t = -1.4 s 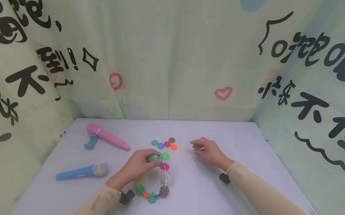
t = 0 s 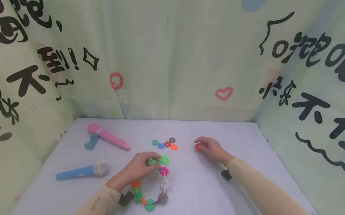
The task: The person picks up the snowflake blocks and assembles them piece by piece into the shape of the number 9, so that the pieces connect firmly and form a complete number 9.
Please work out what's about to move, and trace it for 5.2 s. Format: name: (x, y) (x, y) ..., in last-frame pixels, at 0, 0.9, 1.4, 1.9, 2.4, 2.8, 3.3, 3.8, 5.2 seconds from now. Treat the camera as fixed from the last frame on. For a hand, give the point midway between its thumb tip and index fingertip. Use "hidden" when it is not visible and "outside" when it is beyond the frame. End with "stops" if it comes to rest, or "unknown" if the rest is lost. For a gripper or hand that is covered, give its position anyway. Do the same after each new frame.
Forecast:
red snowflake block: (197, 147) (169, 190) (169, 190) (170, 192) (173, 187) (176, 157) (171, 155) (170, 157) (169, 158)
right hand: (201, 144) (184, 156) (176, 184) (173, 188) (176, 183) (179, 156) (176, 155) (176, 156) (208, 141)

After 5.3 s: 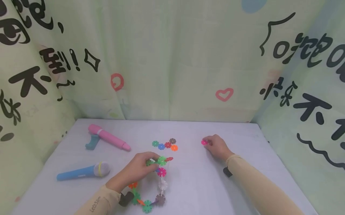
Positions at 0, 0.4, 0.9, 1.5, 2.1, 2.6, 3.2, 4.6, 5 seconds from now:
red snowflake block: (169, 159) (169, 160) (169, 159) (168, 159) (167, 160) (168, 157) (164, 157) (157, 157) (157, 158)
pink snowflake block: (204, 142) (205, 145) (189, 149) (176, 157) (174, 158) (175, 155) (170, 155) (161, 153) (159, 152)
right hand: (208, 142) (209, 143) (192, 147) (179, 156) (176, 157) (177, 154) (184, 151) (181, 146) (179, 148)

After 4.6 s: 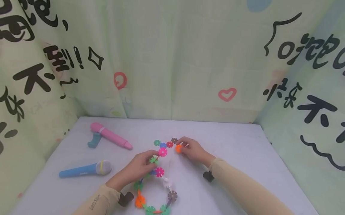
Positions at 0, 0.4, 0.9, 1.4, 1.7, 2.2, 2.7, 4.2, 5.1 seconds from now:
multicolored snowflake block assembly: (159, 173) (160, 174) (159, 174) (159, 176) (159, 179) (159, 180) (158, 180) (155, 179) (155, 180)
pink snowflake block: (163, 152) (162, 152) (162, 153) (163, 155) (162, 158) (161, 159) (162, 159) (157, 158) (156, 158)
orange snowflake block: (178, 149) (177, 151) (172, 154) (170, 155) (169, 157) (168, 159) (168, 160) (164, 157) (163, 159)
red snowflake block: (170, 145) (170, 145) (170, 145) (170, 145) (170, 145) (170, 145) (170, 145) (171, 146) (173, 155)
right hand: (183, 146) (181, 148) (176, 152) (174, 154) (173, 155) (173, 157) (173, 158) (174, 147) (175, 155)

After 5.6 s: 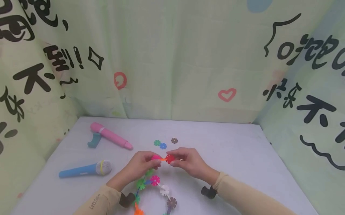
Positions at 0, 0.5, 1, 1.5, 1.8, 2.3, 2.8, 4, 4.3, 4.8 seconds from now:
brown snowflake block: (175, 141) (175, 141) (175, 141) (177, 141) (179, 143) (180, 146) (180, 154) (172, 158) stops
right hand: (173, 158) (175, 156) (183, 142) (180, 143) (182, 144) (184, 144) (182, 152) (175, 158) (175, 156) (179, 151)

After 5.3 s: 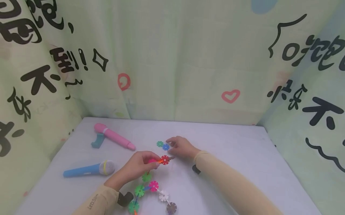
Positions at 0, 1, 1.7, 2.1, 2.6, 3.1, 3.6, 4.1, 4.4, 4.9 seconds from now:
blue snowflake block: (166, 147) (182, 148) (179, 154) (178, 155) (178, 155) (176, 157) (174, 158) stops
right hand: (172, 146) (185, 146) (182, 153) (181, 154) (181, 155) (180, 156) (178, 157) stops

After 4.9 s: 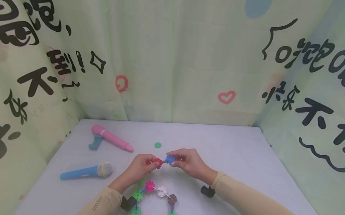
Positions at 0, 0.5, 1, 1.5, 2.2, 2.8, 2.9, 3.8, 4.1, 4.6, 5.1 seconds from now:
blue snowflake block: (170, 159) (171, 158) (168, 155) (167, 155) (165, 152) (165, 153) (166, 153) (165, 153) (165, 154) (166, 155) (167, 158)
green snowflake block: (158, 145) (158, 145) (158, 145) (159, 146) (167, 148) (177, 148) (178, 148) (174, 151) (173, 151) (174, 152) (174, 155)
right hand: (173, 158) (176, 156) (168, 144) (165, 147) (172, 147) (180, 146) (181, 148) (178, 151) (177, 151) (178, 151) (178, 155)

